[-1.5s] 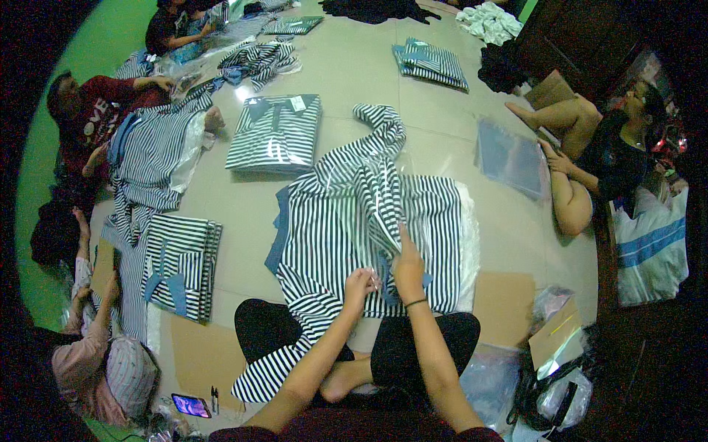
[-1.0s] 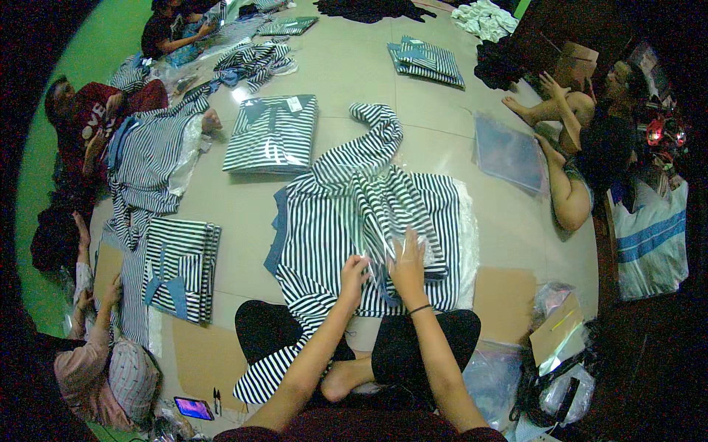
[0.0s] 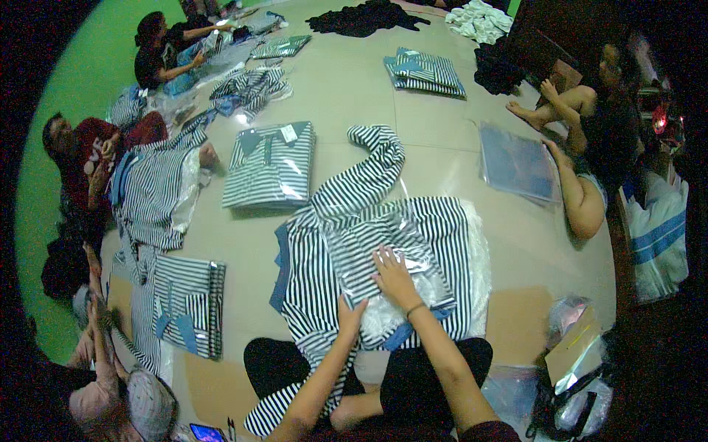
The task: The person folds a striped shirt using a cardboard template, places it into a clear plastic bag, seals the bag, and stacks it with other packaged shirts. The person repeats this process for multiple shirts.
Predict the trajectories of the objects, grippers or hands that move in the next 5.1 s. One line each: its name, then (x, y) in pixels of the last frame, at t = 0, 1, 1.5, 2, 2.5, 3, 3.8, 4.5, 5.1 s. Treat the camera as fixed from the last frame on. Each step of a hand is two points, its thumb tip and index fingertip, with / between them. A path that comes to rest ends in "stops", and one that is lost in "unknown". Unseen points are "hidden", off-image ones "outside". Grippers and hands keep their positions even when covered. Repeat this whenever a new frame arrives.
folded striped shirt in clear plastic bag: (383, 269) (376, 267) (382, 266) (380, 266) (380, 262) (399, 332) (385, 247) stops
left hand: (367, 298)/(348, 291) (355, 272)/(339, 252) (340, 258)/(321, 250) (327, 297)/(324, 305) (323, 280)/(324, 289) (229, 198)/(248, 200) (334, 302)/(325, 296) (356, 311)/(360, 302) (366, 301)/(370, 288)
right hand: (373, 276)/(376, 251) (397, 263)/(407, 242) (432, 244)/(439, 233) (432, 297)/(430, 301) (438, 284)/(436, 284) (569, 241)/(562, 230) (427, 317)/(427, 310) (409, 309)/(402, 294) (380, 325)/(373, 307)

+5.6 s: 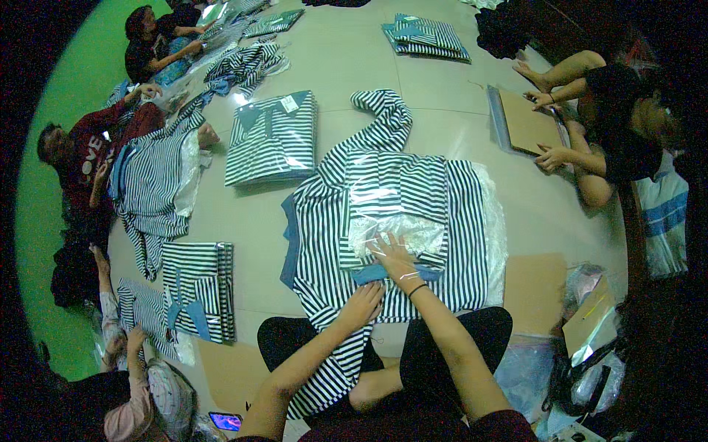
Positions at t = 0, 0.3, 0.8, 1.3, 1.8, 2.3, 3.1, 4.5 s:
left hand: (380, 304)/(384, 288) (380, 309)/(384, 289) (398, 287)/(394, 265) (396, 283)/(391, 257) (390, 307)/(390, 282) (378, 291)/(376, 281) (341, 263)/(338, 267) (327, 278)/(329, 270)
right hand: (381, 259)/(368, 243) (375, 256)/(365, 237) (393, 245)/(393, 232) (399, 247)/(396, 232) (398, 256)/(390, 239) (392, 273)/(390, 255) (444, 268)/(456, 255) (484, 274)/(484, 270)

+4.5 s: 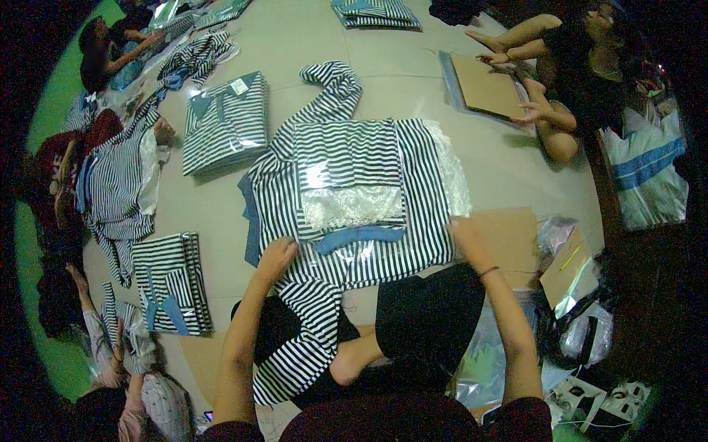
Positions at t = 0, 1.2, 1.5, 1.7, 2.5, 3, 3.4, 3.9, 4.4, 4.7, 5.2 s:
folded striped shirt in clear plastic bag: (351, 182) (352, 181) (349, 180) (352, 171) (348, 204) (348, 207) (343, 209) (380, 237) (295, 120) (198, 60) (217, 119)
left hand: (292, 252)/(293, 245) (305, 231)/(293, 220) (322, 247)/(320, 225) (316, 232)/(313, 212) (342, 213)/(338, 193) (342, 213)/(338, 192) (321, 198)/(298, 183) (391, 240)/(383, 213) (305, 303)/(309, 275) (273, 311)/(259, 303) (271, 313)/(259, 303)
right hand: (450, 231)/(450, 228) (383, 225)/(388, 212) (383, 238)/(382, 219) (394, 224)/(385, 207) (360, 216)/(359, 193) (359, 211)/(360, 189) (363, 188)/(370, 165) (464, 183)/(421, 183) (327, 157)/(327, 151) (230, 105)/(206, 89) (237, 155)/(222, 145)

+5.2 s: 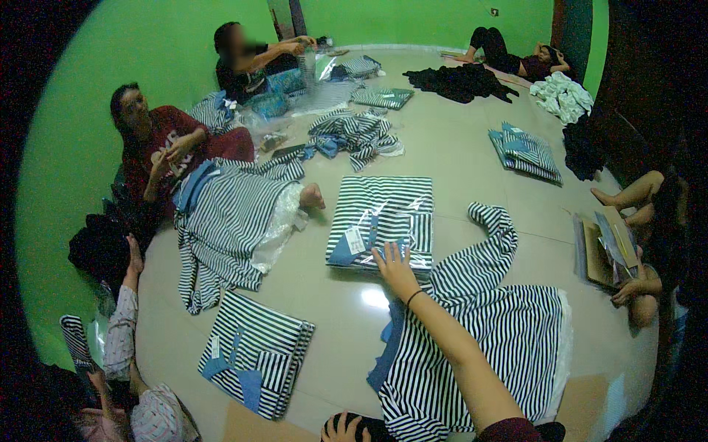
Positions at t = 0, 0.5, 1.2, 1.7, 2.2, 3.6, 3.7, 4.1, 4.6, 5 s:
brown cardboard template: (583, 406) (583, 406) (583, 406) (583, 406) (583, 406) (583, 406) (581, 408) (591, 420) (603, 419) outside
left hand: (366, 430)/(358, 418) (359, 423)/(349, 414) (372, 351)/(369, 342) (423, 291)/(422, 291) (447, 310)/(449, 290) (474, 424)/(486, 406) (469, 421)/(483, 404) (505, 419)/(509, 404) (590, 433)/outside outside/(581, 435)
right hand: (385, 266)/(374, 249) (422, 374)/(435, 351) (525, 382)/(530, 381) (546, 296)/(547, 293) (535, 318)/(539, 302) (552, 409)/(562, 397) (550, 409)/(559, 398) (586, 413)/(584, 415) outside unknown

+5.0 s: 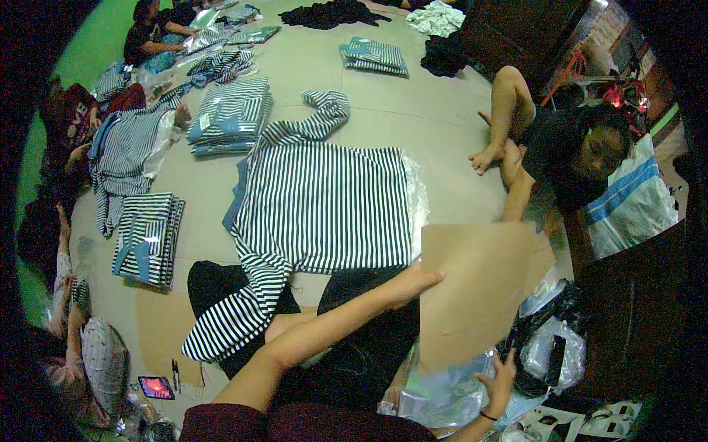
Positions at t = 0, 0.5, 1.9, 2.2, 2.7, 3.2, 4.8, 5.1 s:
striped long-sleeve shirt with blue collar: (325, 206) (325, 206) (356, 223) (357, 215) (347, 220) (346, 207) (332, 210) (328, 205)
brown cardboard template: (473, 290) (460, 369) (291, 200) (291, 199) (292, 201) (292, 196) (285, 201) (287, 193)
left hand: (446, 274)/(449, 268) (432, 342)/(426, 339) (253, 169)/(249, 168) (245, 166)/(242, 170) (243, 206)/(235, 209) (233, 222)/(223, 221) (242, 260)/(233, 256) (237, 243)/(231, 211)
right hand: (483, 367)/(496, 352) (521, 373)/(522, 364) (348, 197)/(357, 189) (325, 221)/(322, 213) (485, 317)/(486, 322) (307, 235)/(297, 218) (260, 224)/(260, 197) (256, 229)/(256, 213)

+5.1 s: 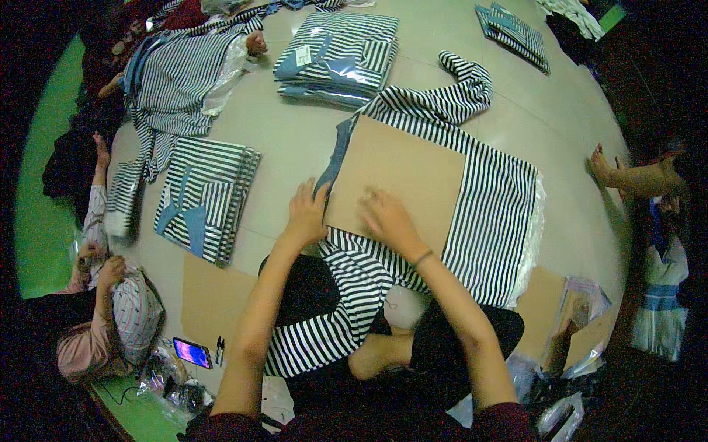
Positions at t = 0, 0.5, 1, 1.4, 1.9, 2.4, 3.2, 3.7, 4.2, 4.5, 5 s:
striped long-sleeve shirt with blue collar: (456, 221) (455, 229) (450, 234) (423, 245) (429, 239) (424, 237) (431, 204) (443, 203) (458, 205) (455, 204) (432, 201)
left hand: (324, 223)/(326, 183) (343, 220)/(371, 183) (345, 219)/(373, 183) (351, 203)/(363, 184) (336, 203)/(329, 193) (342, 206)/(330, 193) (337, 204)/(345, 186) (337, 193)/(342, 189) (348, 193)/(338, 171) (343, 193)/(338, 174) (384, 187)/(385, 163)
right hand: (359, 222)/(362, 198) (362, 344)/(363, 337) (362, 395)/(351, 377) (433, 150)/(441, 140) (511, 281)/(512, 275) (439, 155)/(448, 141) (550, 180)/(543, 165) (506, 239)/(515, 234) (501, 266)/(508, 260) (501, 265)/(502, 257) (462, 144)/(472, 139)

